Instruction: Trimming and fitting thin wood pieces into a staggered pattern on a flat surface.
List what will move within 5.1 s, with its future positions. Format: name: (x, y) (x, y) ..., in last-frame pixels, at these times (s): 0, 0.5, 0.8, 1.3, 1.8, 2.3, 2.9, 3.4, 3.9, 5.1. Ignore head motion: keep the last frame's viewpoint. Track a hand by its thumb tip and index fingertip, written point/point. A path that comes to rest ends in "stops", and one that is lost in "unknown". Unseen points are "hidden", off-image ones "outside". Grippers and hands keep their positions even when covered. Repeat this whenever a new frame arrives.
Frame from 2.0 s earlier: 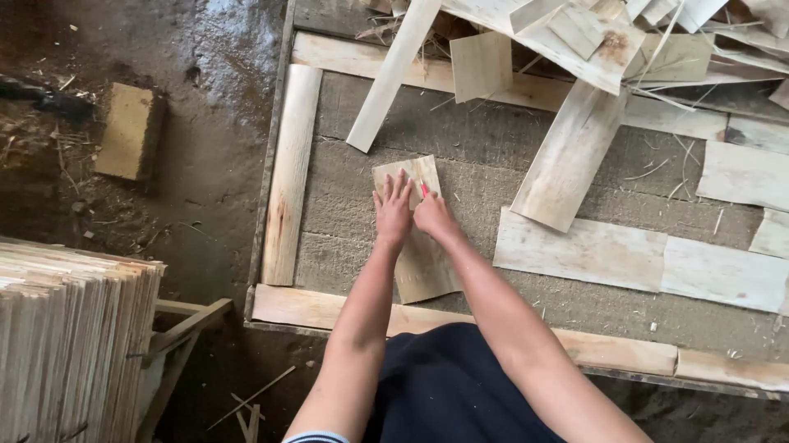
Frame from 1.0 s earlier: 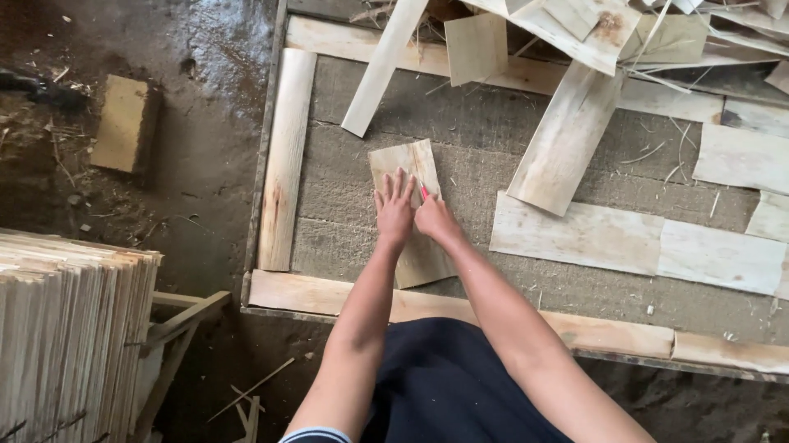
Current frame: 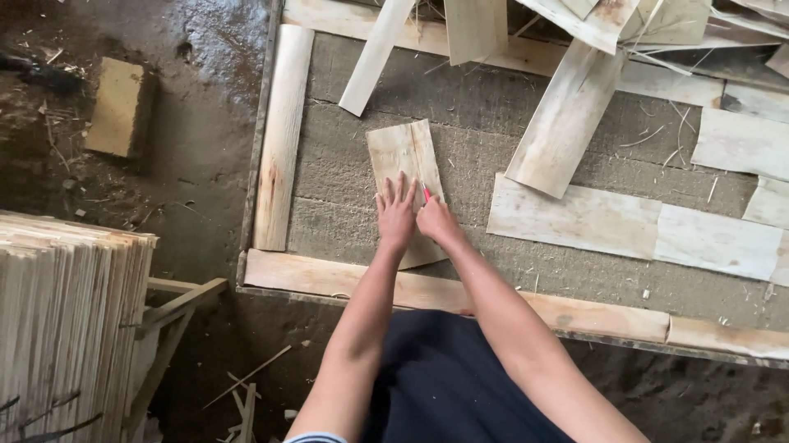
red utility knife: (427, 193) (428, 206) (430, 214) (431, 212) (436, 233) (437, 246) (447, 279) (466, 229) (457, 196) (462, 230)
tan veneer piece: (408, 194) (406, 195) (405, 195) (406, 193) (406, 192) (408, 193) (402, 192) (404, 196) (401, 196) (429, 186)
narrow veneer strip: hidden hidden hidden hidden hidden hidden (445, 187) (446, 187) (412, 164) outside
left hand: (421, 212)/(415, 182) (417, 219)/(415, 180) (416, 218)/(415, 180) (423, 231)/(419, 199) (422, 237)/(418, 199) (420, 235)/(419, 199) (421, 233)/(419, 197) (413, 240)/(412, 206) (414, 237)/(410, 203) (413, 222)/(394, 213)
right hand: (422, 209)/(433, 207) (426, 221)/(435, 219) (427, 228)/(437, 225) (427, 227)/(438, 221) (433, 248)/(443, 245) (434, 262)/(443, 260) (445, 295)/(451, 289) (443, 244)/(466, 237) (446, 227)/(460, 222) (445, 235)/(455, 239)

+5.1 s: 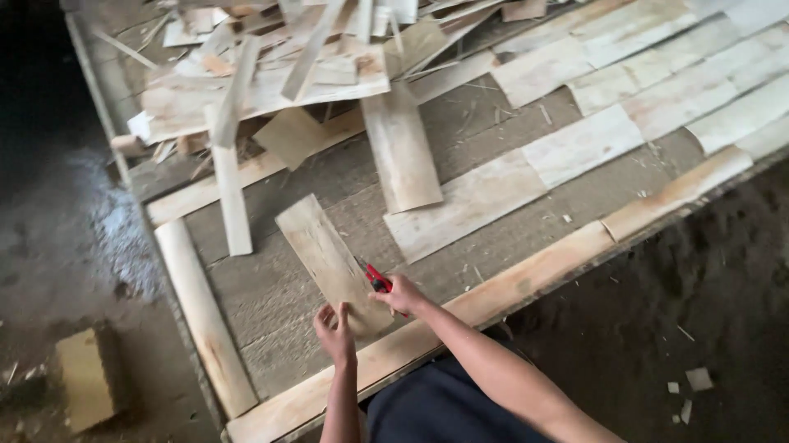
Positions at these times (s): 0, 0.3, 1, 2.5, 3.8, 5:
red utility knife: (378, 282) (455, 248) (639, 193) (711, 153) (721, 126) (650, 117)
tan veneer piece: (333, 267) (418, 204) (548, 196) (629, 177) (632, 132) (611, 44)
left hand: (343, 302)/(327, 305) (404, 276)/(398, 265) (480, 225)/(471, 217) (584, 207)/(567, 196) (566, 217)/(569, 214) (578, 178)/(546, 135)
right hand: (368, 295)/(379, 293) (435, 250)/(446, 256) (644, 171)/(643, 180) (694, 152)/(688, 152) (704, 117)/(706, 118) (642, 125)/(637, 125)

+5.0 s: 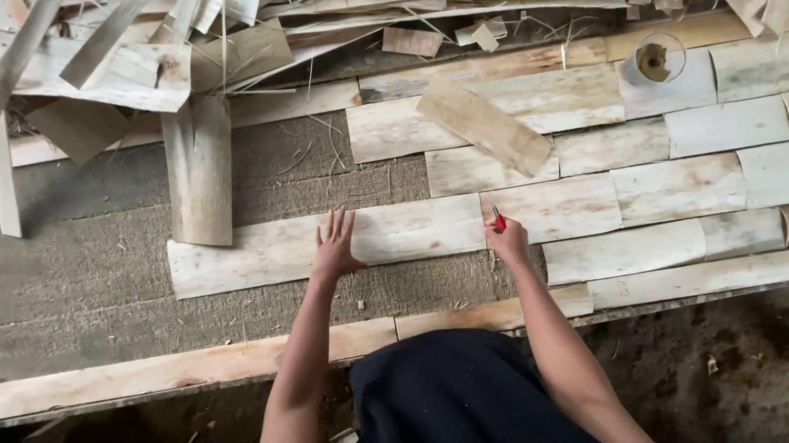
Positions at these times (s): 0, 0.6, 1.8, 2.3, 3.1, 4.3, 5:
red utility knife: (499, 223) (498, 221) (500, 225) (500, 225) (516, 220) (547, 171) (549, 262)
tan veneer piece: (485, 126) (485, 126) (485, 126) (485, 126) (485, 126) (485, 120) (465, 258)
left hand: (369, 272)/(355, 213) (366, 272)/(356, 213) (325, 280)/(316, 216) (324, 282)/(315, 219) (364, 268)/(356, 228) (382, 256)/(376, 243) (393, 275)/(384, 260)
right hand: (484, 230)/(486, 225) (482, 235)/(483, 230) (481, 232)/(483, 226) (480, 229)/(484, 225) (501, 209)/(504, 216) (533, 156)/(537, 155) (529, 256)/(534, 251)

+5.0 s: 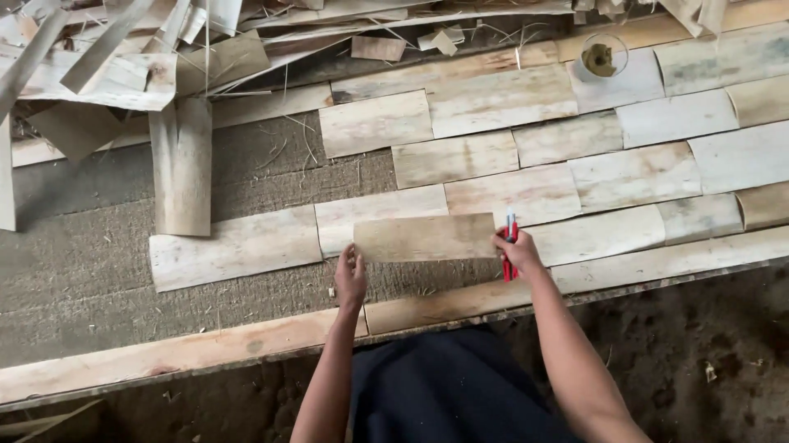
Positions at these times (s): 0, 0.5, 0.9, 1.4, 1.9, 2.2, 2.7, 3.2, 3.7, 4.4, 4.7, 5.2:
red utility knife: (510, 244) (505, 259) (469, 254) (402, 258) (362, 256) (361, 251) (383, 211) (395, 172) stops
tan veneer piece: (425, 237) (419, 253) (387, 240) (317, 237) (280, 238) (277, 241) (301, 201) (316, 174) (328, 174) stops
wide split veneer sheet: (181, 166) (181, 166) (181, 166) (193, 170) (178, 168) (218, 182) (246, 56) stops
left hand: (359, 256)/(351, 244) (352, 267)/(345, 255) (256, 259)/(248, 255) (208, 233)/(205, 242) (170, 227)/(165, 223) (187, 253)/(181, 247) (202, 161)/(193, 156) (280, 198)/(253, 181) (291, 199)/(266, 180) (289, 202)/(266, 180) stops
right hand: (491, 238)/(496, 234) (483, 250)/(490, 247) (453, 243)/(458, 241) (384, 242)/(393, 242) (348, 243)/(357, 241) (343, 240)/(351, 237) (366, 201)/(373, 200) (378, 166)/(382, 165) (389, 170)/(392, 165) stops

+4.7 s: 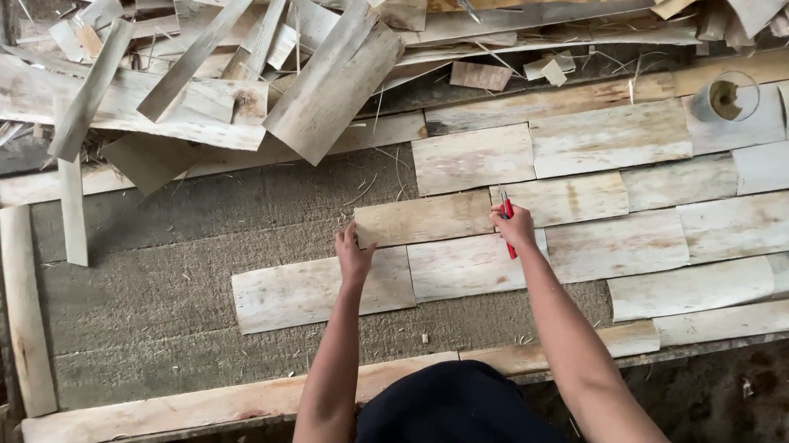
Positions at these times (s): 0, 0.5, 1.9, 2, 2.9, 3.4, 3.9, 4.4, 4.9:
red utility knife: (508, 221) (507, 222) (497, 306) (493, 321) (634, 336) (664, 319) (679, 336) (678, 324) (609, 308)
wide split veneer sheet: (334, 84) (334, 84) (402, 273) (401, 281) (593, 236) (606, 227) (614, 253) (619, 243) (538, 217)
left hand: (376, 247)/(354, 223) (376, 248)/(354, 223) (326, 294)/(323, 281) (324, 302)/(323, 289) (422, 332)/(410, 329) (451, 314)/(446, 316) (554, 300)/(544, 298) (536, 290)/(536, 286) (473, 253)/(470, 246)
right hand: (492, 217)/(491, 208) (491, 217)/(491, 208) (485, 292)/(485, 291) (472, 306)/(481, 316) (647, 317)/(641, 318) (674, 295)/(671, 297) (685, 311)/(683, 313) (687, 298)/(682, 300) (606, 277)/(603, 286)

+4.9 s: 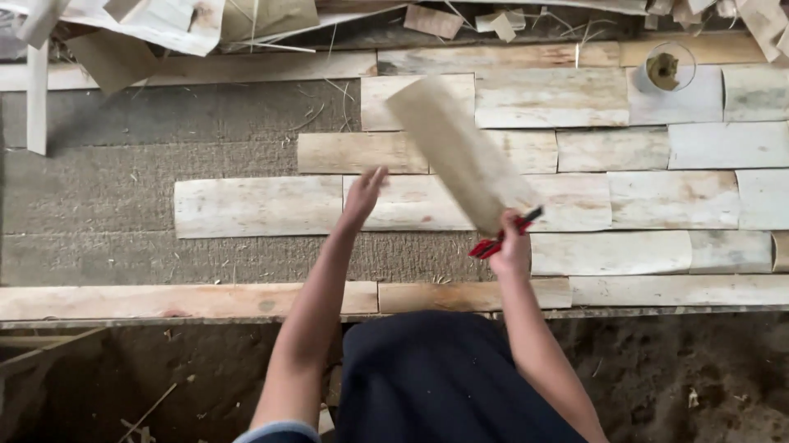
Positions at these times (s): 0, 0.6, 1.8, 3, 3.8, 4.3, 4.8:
red utility knife: (505, 234) (459, 236) (451, 201) (468, 217) (391, 224) (413, 207) (367, 247)
wide split veneer sheet: (462, 154) (252, 245) (220, 237) (224, 236) (303, 230) (347, 256) (325, 262)
left hand: (387, 170)/(390, 168) (222, 227)/(240, 219) (279, 237)/(271, 180) (281, 237)/(280, 181) (289, 184)/(271, 181) (332, 234)/(320, 223) (298, 240)/(290, 238)
right hand: (503, 202)/(504, 215) (437, 225)/(445, 221) (418, 214)/(458, 199) (439, 220)/(475, 200) (368, 216)/(378, 221) (388, 196)/(399, 195) (343, 243)/(350, 236)

